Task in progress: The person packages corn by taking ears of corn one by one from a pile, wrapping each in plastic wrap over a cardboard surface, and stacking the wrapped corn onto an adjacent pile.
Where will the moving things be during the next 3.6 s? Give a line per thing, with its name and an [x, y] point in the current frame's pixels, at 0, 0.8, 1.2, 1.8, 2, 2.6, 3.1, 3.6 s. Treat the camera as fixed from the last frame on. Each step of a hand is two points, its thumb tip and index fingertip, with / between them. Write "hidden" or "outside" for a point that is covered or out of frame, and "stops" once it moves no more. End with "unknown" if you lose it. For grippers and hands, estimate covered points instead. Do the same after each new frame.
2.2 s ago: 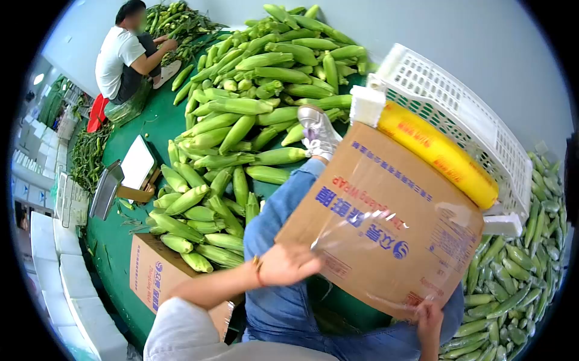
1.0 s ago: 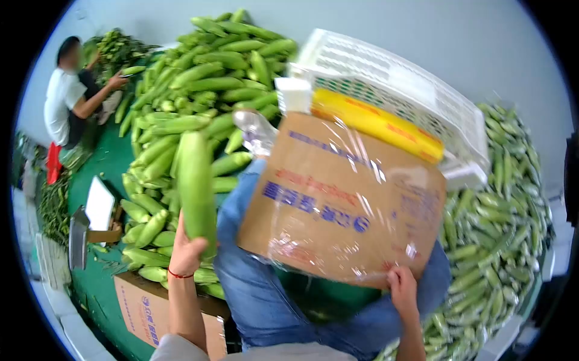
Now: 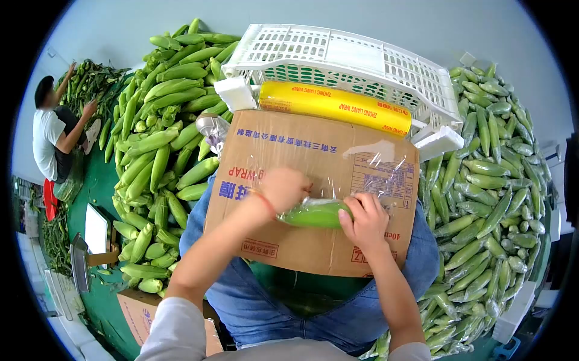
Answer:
ear of corn in green husk: [318, 215] [305, 218] [298, 308] [315, 285] [338, 297] [459, 300] hidden hidden
left hand: [302, 189]/[298, 190] [314, 171]/[311, 143] [315, 206]/[316, 185] [269, 237]/[280, 239] [281, 262]/[297, 272] [410, 314]/[437, 294] [282, 203]/[283, 179] [255, 221]/[252, 219]
right hand: [339, 209]/[347, 204] [319, 238]/[323, 208] [309, 325]/[307, 292] [328, 314]/[333, 280] [376, 314]/[382, 292] [459, 300]/[452, 291] [443, 238]/[445, 218] [391, 218]/[391, 218]

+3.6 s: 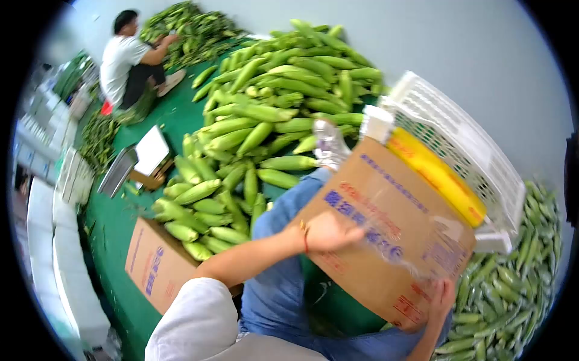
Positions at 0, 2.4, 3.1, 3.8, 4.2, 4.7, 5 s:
ear of corn in green husk: hidden hidden [226, 235] [210, 196] [397, 290] [395, 261] [381, 281]
left hand: [346, 237]/[346, 234] [174, 201]/[169, 202] [207, 225]/[203, 223] [218, 213]/[204, 192] [380, 294]/[404, 283] [376, 230]/[380, 230] [369, 281]/[372, 264]
right hand: [438, 283]/[437, 284] [404, 303]/[403, 307] [407, 302]/[405, 305] [402, 314]/[405, 311] [408, 323]/[411, 319] [410, 264]/[413, 264] [400, 276]/[402, 284]

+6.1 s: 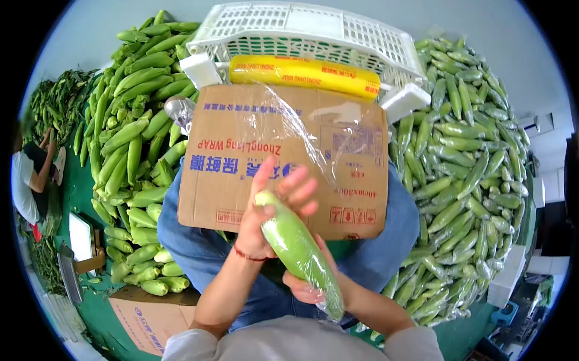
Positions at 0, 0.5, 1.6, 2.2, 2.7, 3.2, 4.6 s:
ear of corn in green husk: [299, 253] [317, 260] hidden hidden hidden hidden hidden
ear of corn in green husk: hidden hidden hidden hidden hidden [180, 283] [301, 213]
left hand: [275, 205]/[275, 169] [252, 216]/[272, 223] [259, 184]/[254, 156] [209, 245]/[212, 238] [223, 237]/[225, 237] [178, 277]/[183, 278] [295, 224]/[288, 196]
right hand: [316, 230]/[294, 280] [355, 270]/[370, 238] [420, 197]/[421, 176] [355, 233]/[355, 231] [345, 237]/[345, 236] [344, 236]/[345, 236] [306, 197]/[316, 199]

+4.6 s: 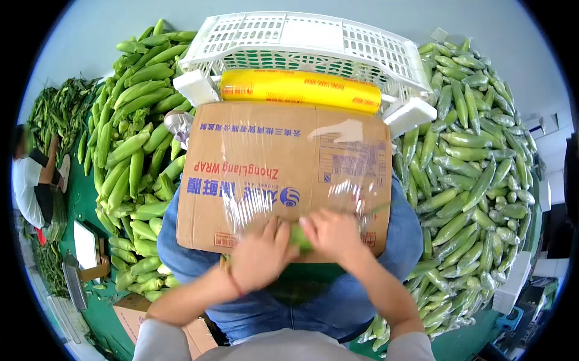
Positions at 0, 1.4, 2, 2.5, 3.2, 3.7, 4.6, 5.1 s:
ear of corn in green husk: [299, 237] [280, 259] [405, 261] [520, 268] hidden hidden hidden hidden
ear of corn in green husk: hidden hidden hidden hidden hidden [136, 235] [313, 232] [285, 211]
left hand: [292, 249]/[285, 221] [227, 218]/[236, 217] [357, 298]/[372, 266] [298, 248]/[301, 224] [216, 169]/[214, 170] [148, 234]/[151, 237] [290, 245]/[309, 220] [250, 178]/[251, 175]
right hand: [303, 221]/[314, 222] [295, 284]/[298, 257] [414, 263]/[420, 241] [518, 271]/[514, 270] [352, 193]/[353, 191] [350, 250]/[351, 251] [349, 255]/[352, 245] [313, 203]/[318, 195]

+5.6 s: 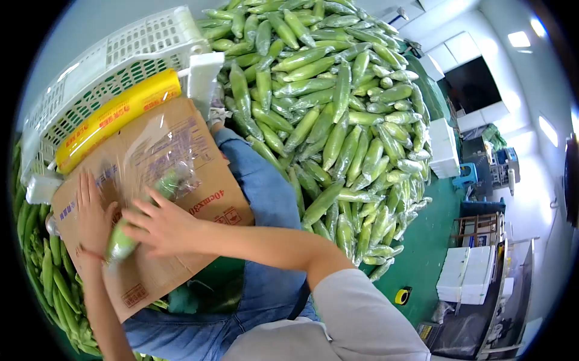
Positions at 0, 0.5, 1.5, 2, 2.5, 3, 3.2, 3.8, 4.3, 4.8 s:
ear of corn in green husk: [140, 219] [159, 268] [170, 298] [305, 261] [402, 195] hidden hidden hidden hidden hidden
ear of corn in green husk: hidden hidden hidden hidden hidden hidden hidden [97, 314] hidden [155, 256]
left hand: [110, 213]/[93, 180] [132, 223]/[111, 179] [109, 290]/[114, 277] [287, 304]/[267, 262] [212, 268]/[207, 245] [101, 233]/[93, 225] [94, 262]/[94, 260] [91, 306]/[101, 320] [83, 350]/[78, 334] [158, 281]/[148, 248]
right hand: [143, 245]/[126, 221] [173, 283]/[158, 258] [207, 314]/[188, 283] [312, 234]/[306, 207] [395, 195]/[409, 196] [188, 214]/[178, 195] [186, 198]/[185, 193] [211, 254]/[215, 254] [215, 253]/[218, 251] [215, 255]/[210, 249]

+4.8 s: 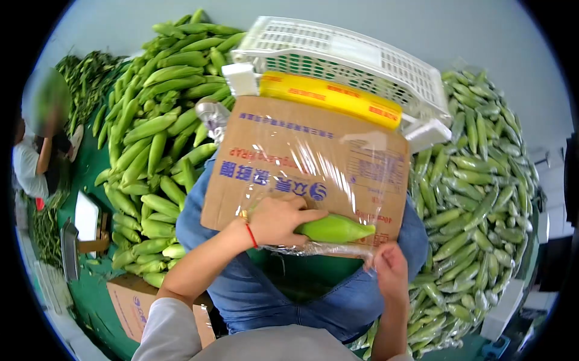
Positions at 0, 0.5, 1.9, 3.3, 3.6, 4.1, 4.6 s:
ear of corn in green husk: [326, 228] [294, 205] [305, 194] [391, 296] [447, 296] hidden hidden
left hand: [304, 245]/[327, 218] [237, 196]/[240, 191] [305, 159]/[312, 126] [319, 304]/[330, 275] [397, 311]/[421, 284] [252, 211]/[256, 187] [237, 190]/[234, 187]
right hand: [371, 265]/[370, 258] [321, 203]/[332, 193] [308, 213]/[317, 186] [455, 279]/[453, 253] [453, 298]/[446, 285] [472, 264]/[479, 259] [377, 208]/[377, 206]

